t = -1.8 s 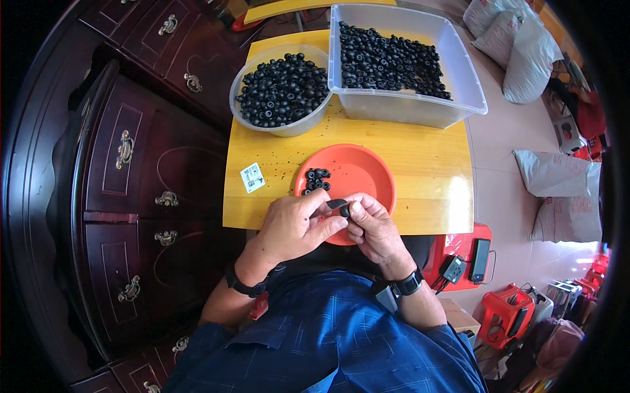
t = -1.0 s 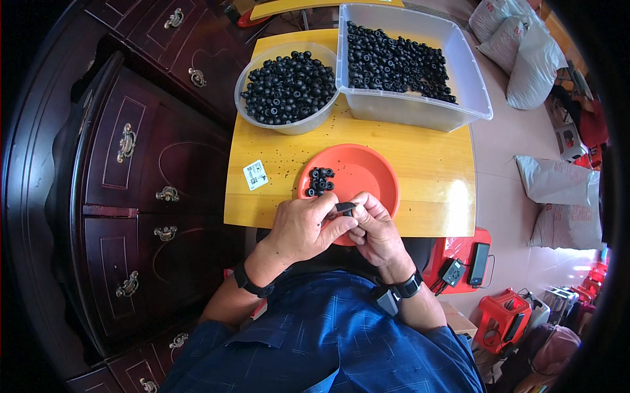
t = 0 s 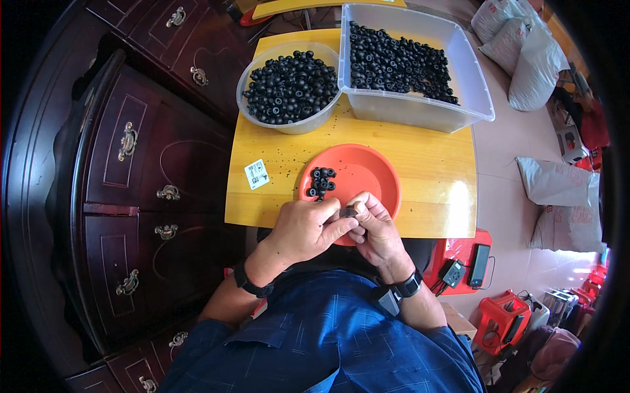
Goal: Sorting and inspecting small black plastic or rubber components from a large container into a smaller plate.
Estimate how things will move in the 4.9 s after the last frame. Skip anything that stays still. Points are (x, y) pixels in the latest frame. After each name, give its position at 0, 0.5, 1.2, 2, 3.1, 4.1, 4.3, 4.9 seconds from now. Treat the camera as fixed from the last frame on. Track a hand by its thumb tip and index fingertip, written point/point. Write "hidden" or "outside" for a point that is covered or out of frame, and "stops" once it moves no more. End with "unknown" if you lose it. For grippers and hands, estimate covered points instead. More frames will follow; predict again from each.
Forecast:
left hand: (356, 226)/(332, 220) (346, 216)/(346, 202) (354, 228)/(352, 208) (347, 216)/(348, 202) (354, 228)/(328, 217) (355, 222)/(334, 210) (354, 221)/(331, 216) (354, 222)/(335, 211)
right hand: (360, 202)/(354, 207) (359, 203)/(352, 205) (363, 196)/(341, 186) (357, 201)/(348, 203) (360, 205)/(350, 210) stops

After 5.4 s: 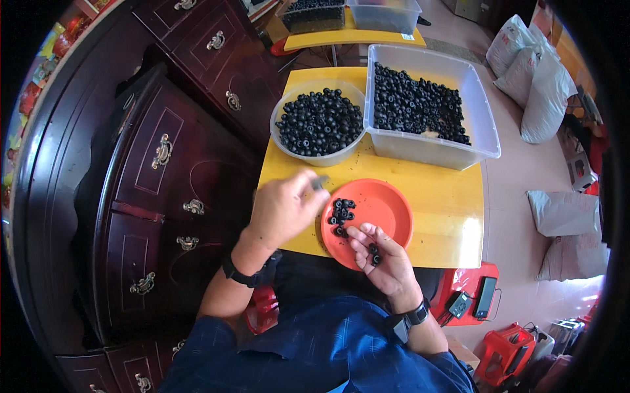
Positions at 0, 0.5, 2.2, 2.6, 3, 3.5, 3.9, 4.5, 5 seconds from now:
small metal trimming blade: (319, 182) (369, 255) (357, 237) (358, 237) (358, 242) (358, 238) (300, 151) (367, 238) (361, 242)
small black rubber cap: hidden hidden hidden hidden hidden hidden (379, 254) (372, 243) (366, 233)
left hand: (325, 193)/(314, 179) (367, 263)/(369, 242) (367, 255)/(344, 241) (367, 251)/(345, 240) (366, 253)/(345, 246) (358, 244)/(357, 232) (308, 162)/(299, 149) (368, 247)/(370, 231) (364, 239)/(369, 223)
right hand: (380, 229)/(366, 227) (381, 225)/(356, 223) (373, 232)/(369, 239) (372, 234)/(369, 241) (372, 234)/(368, 241) (373, 233)/(363, 233) (389, 223)/(371, 222) (387, 221)/(365, 218) (377, 230)/(368, 229)

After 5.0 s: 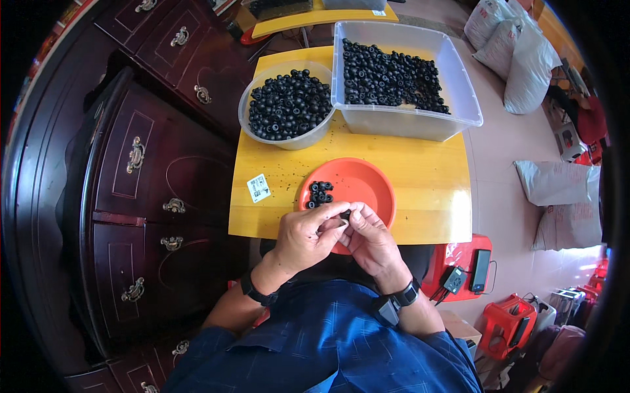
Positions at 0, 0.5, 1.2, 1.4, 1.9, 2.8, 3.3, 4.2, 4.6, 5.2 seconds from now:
small metal trimming blade: (341, 224) (336, 213) (342, 219) (343, 218) (343, 214) (271, 126) (292, 194) (299, 193) (298, 194) (296, 198)
handful of black rubber caps: (318, 196) (318, 196) (318, 196) (318, 196) (318, 196) (318, 196) (316, 201) hidden hidden (371, 219)
left hand: (344, 220)/(347, 204) (348, 230)/(325, 220) (352, 231)/(328, 224) (353, 230)/(329, 225) (355, 232)/(328, 222) (281, 140)/(265, 121) (298, 204)/(289, 209) (303, 202)/(295, 210) (303, 205)/(295, 211) (303, 208)/(297, 215)
right hand: (357, 210)/(347, 210) (362, 210)/(352, 214) (357, 210)/(350, 214) (358, 210)/(351, 214) (359, 211)/(350, 216) (368, 221)/(364, 223) (331, 226)/(327, 204) (324, 255)/(326, 241) (329, 240)/(340, 236) (380, 196)/(366, 194)

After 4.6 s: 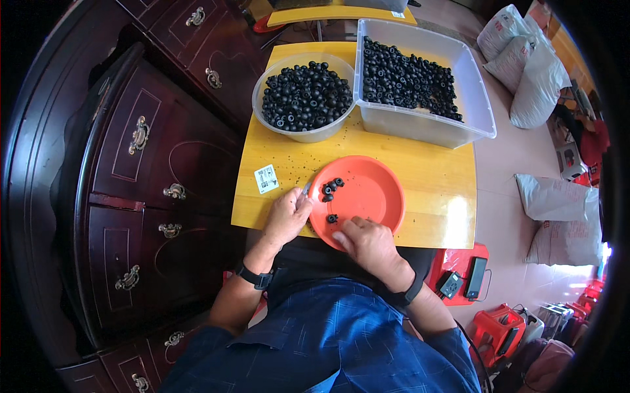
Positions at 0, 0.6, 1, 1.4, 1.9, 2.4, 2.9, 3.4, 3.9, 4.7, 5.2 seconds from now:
small metal trimming blade: (306, 188) (303, 191) (334, 217) (360, 222) (348, 218) (358, 246) (355, 242) (356, 233) (357, 230) (350, 218) (325, 140)
handful of black rubber caps: hidden (384, 219) (371, 229) (379, 249) (377, 267) (372, 285) (368, 276) (372, 265) (371, 263) (369, 242) (368, 236)
small black rubber cap: hidden hidden hidden (367, 220) (370, 235) (365, 249) (360, 240) (364, 236) (361, 237) (363, 221) hidden
left hand: (310, 199)/(301, 205) (310, 203)/(303, 209) (341, 222)/(336, 214) (363, 228)/(365, 217) (356, 233)/(353, 231) (368, 263)/(345, 241) (365, 253)/(338, 244) (364, 250)/(344, 236) (367, 248)/(342, 232) (358, 229)/(353, 216) (331, 153)/(321, 137)
right hand: (335, 237)/(347, 234) (390, 197)/(377, 194) (378, 201)/(357, 208) (381, 211)/(368, 216) (385, 224)/(371, 232) (379, 234)/(371, 239) (373, 227)/(368, 234) (379, 222)/(370, 231) (373, 222)/(369, 233) (376, 208)/(365, 218) (374, 208)/(361, 211)

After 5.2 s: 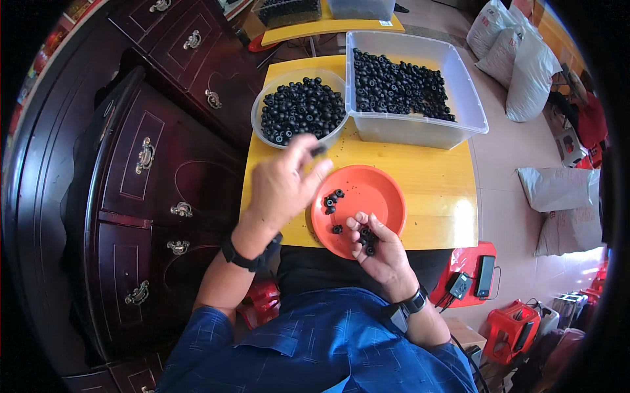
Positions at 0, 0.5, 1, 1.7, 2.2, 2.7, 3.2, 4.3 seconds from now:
small metal trimming blade: (318, 150) (363, 237) (364, 231) (357, 235) (352, 226) (348, 216) (352, 220) (341, 202)
left hand: (325, 163)/(315, 148) (358, 244)/(360, 224) (357, 237)/(356, 223) (352, 230)/(359, 215) (356, 230)/(360, 216) (360, 232)/(337, 221) (364, 235)/(340, 223) (343, 209)/(337, 198)
right hand: (374, 214)/(361, 217) (369, 211)/(344, 207) (367, 213)/(344, 207) (367, 217)/(354, 217) (367, 221)/(356, 215) (372, 217)/(360, 215) (370, 220)/(359, 218) (368, 214)/(355, 216)

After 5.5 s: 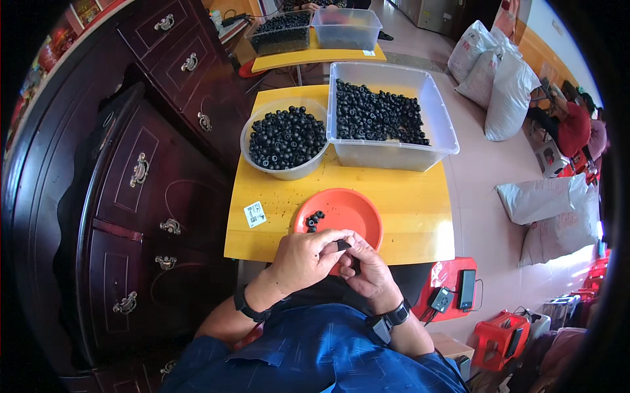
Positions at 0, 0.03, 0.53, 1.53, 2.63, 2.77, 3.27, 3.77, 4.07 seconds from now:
small metal trimming blade: (343, 246) (343, 245) (316, 226) (341, 246) (338, 245) (337, 244) (308, 170) (349, 256) (340, 239)
left hand: (340, 247)/(348, 233) (339, 247)/(348, 233) (336, 241)/(341, 237) (348, 255)/(328, 246) (346, 253)/(327, 245) (345, 251)/(332, 242) (313, 181)/(306, 158) (343, 262)/(344, 244) (340, 244)/(337, 237)
right hand: (353, 236)/(343, 236) (352, 236)/(343, 235) (358, 235)/(350, 242) (352, 236)/(348, 242) (350, 234)/(346, 240) (348, 236)/(344, 239) (359, 228)/(343, 230) (354, 229)/(332, 228) (356, 229)/(337, 228)

